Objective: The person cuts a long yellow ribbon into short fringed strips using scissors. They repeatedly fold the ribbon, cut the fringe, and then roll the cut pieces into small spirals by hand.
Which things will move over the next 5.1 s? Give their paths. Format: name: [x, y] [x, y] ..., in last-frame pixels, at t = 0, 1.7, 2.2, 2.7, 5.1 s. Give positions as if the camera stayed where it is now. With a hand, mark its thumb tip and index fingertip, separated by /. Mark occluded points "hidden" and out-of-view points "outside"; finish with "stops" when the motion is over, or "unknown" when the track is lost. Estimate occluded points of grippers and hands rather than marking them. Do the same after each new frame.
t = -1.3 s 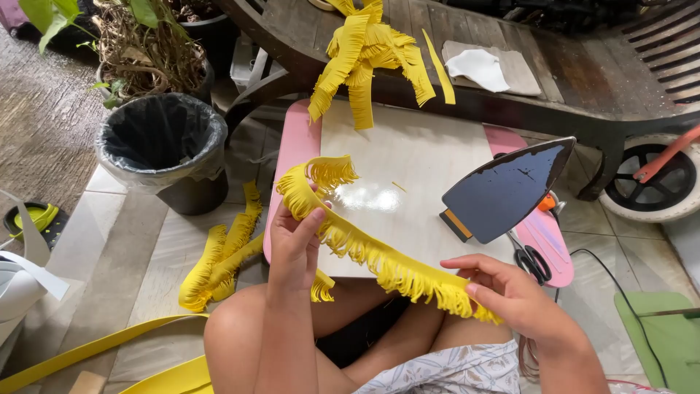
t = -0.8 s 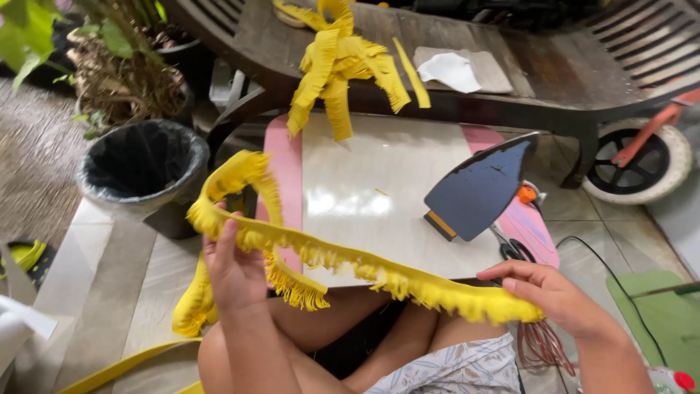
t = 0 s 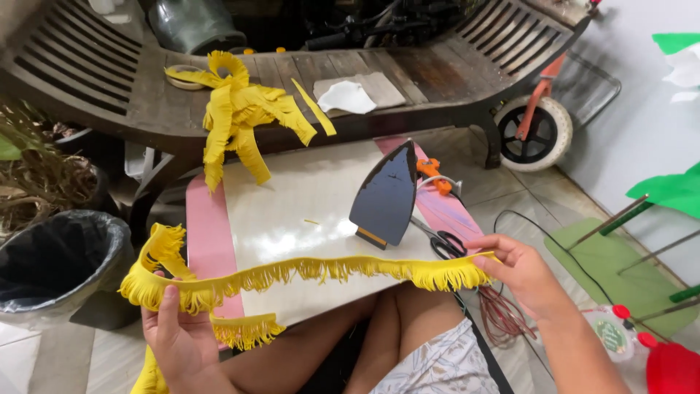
long yellow fringed strip: [191, 293] [105, 12] [126, 37] [150, 117] [130, 365]
left hand: [171, 293]/[157, 277] outside outside outside [274, 135]/[276, 131]

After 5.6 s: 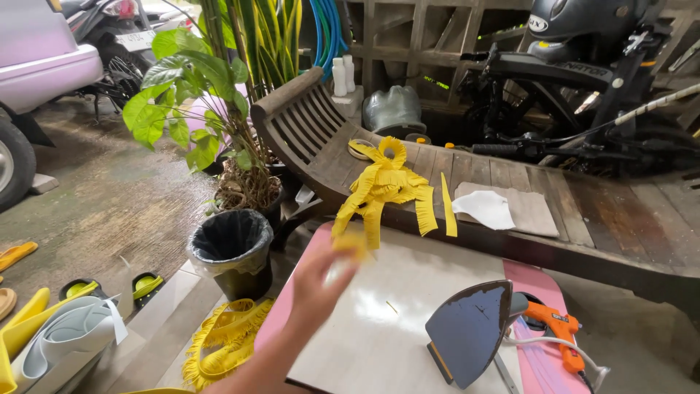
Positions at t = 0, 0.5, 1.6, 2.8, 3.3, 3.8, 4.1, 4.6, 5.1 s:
short yellow fringed strip: [352, 245] outside outside [426, 343] [427, 347] [426, 348] stops
black-handled scissors: [506, 375] [506, 375] [506, 375] outside outside outside outside stops
left hand: [354, 271]/[354, 253] outside outside [415, 353]/[415, 360] [416, 359]/[415, 366] [413, 356]/[408, 354] [401, 354]/[405, 345] stops

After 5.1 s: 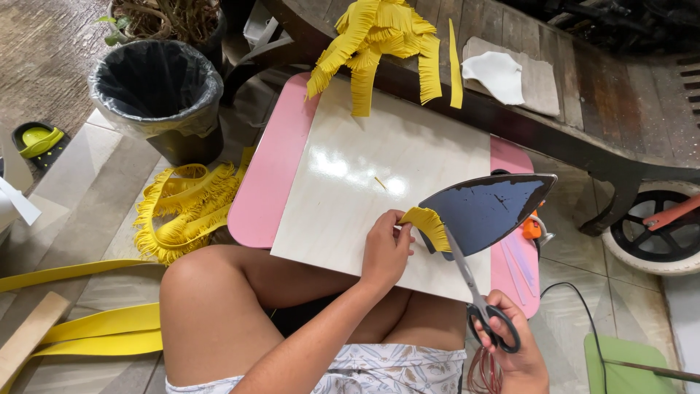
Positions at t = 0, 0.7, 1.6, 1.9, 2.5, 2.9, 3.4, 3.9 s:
right hand: [493, 319]/[492, 313] [482, 305]/[482, 303] [491, 305]/[490, 300] [492, 307]/[491, 302] [477, 308]/[481, 306] [484, 308]/[485, 306] [492, 308]/[492, 306] [498, 309]/[496, 305]

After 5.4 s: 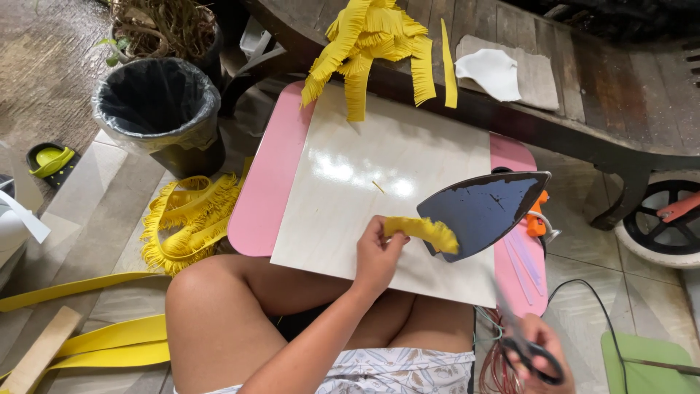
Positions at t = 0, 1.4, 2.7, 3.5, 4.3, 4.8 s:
short yellow fringed strip: [422, 230] [417, 290] [410, 288] [375, 263] [385, 274] [380, 274]
black-handled scissors: [518, 337] [502, 290] stops
left hand: [401, 237]/[400, 229] [405, 276]/[403, 274] [403, 289]/[396, 295] [386, 281]/[381, 271] [386, 285]/[387, 278] [379, 283]/[384, 276]
right hand: [537, 361]/[528, 346] [490, 295]/[465, 291] [430, 286]/[407, 294] [400, 291]/[387, 271] [396, 297]/[394, 286] [394, 303]/[389, 284]

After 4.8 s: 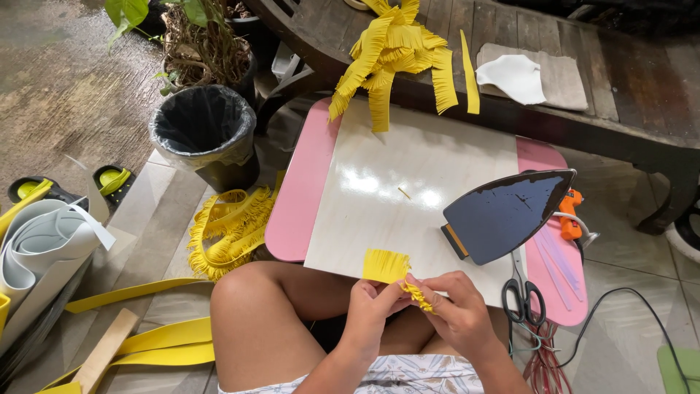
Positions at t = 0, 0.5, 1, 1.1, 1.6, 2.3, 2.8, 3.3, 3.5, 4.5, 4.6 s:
short yellow fringed strip: [401, 275] [409, 280] [408, 277] [399, 273] [406, 285] [412, 286] [411, 297] [415, 287] [413, 290] [408, 294] [408, 295]
left hand: [400, 283]/[406, 277] [417, 299]/[408, 279] [410, 290]/[405, 276] [405, 286]/[405, 272] [414, 296]/[415, 286] [419, 300]/[416, 287] [414, 302]/[415, 297] [422, 308]/[423, 286] [426, 309]/[423, 293] [424, 303]/[415, 297] [424, 304]/[414, 298]
right hand: [416, 303]/[410, 284] [426, 302]/[422, 305] [425, 306]/[424, 280] [428, 303]/[434, 284] [436, 296]/[437, 290] [433, 302]/[433, 297] [437, 308]/[432, 295] [438, 301]/[440, 288] [441, 300]/[444, 288] [433, 308]/[435, 303] [434, 308]/[435, 306]

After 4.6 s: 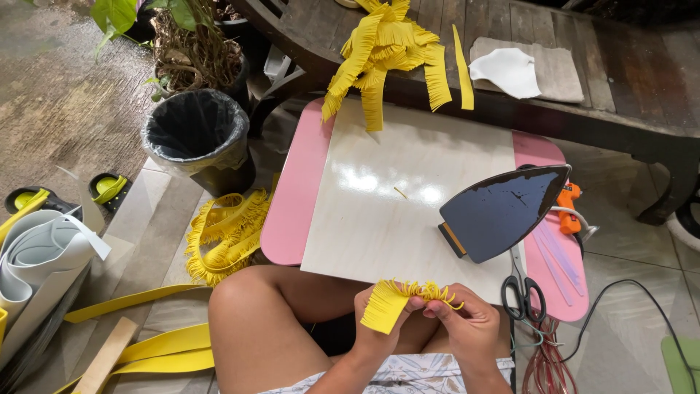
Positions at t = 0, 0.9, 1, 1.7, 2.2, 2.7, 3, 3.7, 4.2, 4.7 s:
short yellow fringed strip: [405, 293] [409, 276] [412, 280] [416, 284] [411, 285] [409, 284] [410, 285] [412, 292] [416, 286] [405, 278]
left hand: [421, 302]/[410, 296] [408, 283]/[410, 274] [415, 291]/[413, 278] [418, 298]/[415, 284] [409, 289]/[414, 285] [408, 291]/[414, 287] [410, 292]/[414, 286] [406, 289]/[409, 279] [397, 288]/[404, 261] [406, 289]/[384, 259]
right hand: [432, 305]/[432, 303] [422, 309]/[439, 276] [422, 308]/[438, 269] [422, 300]/[426, 288] [422, 308]/[420, 297] [426, 310]/[419, 298] [420, 308]/[420, 299] [428, 301]/[423, 294] [427, 299]/[425, 292] [421, 303]/[426, 283]

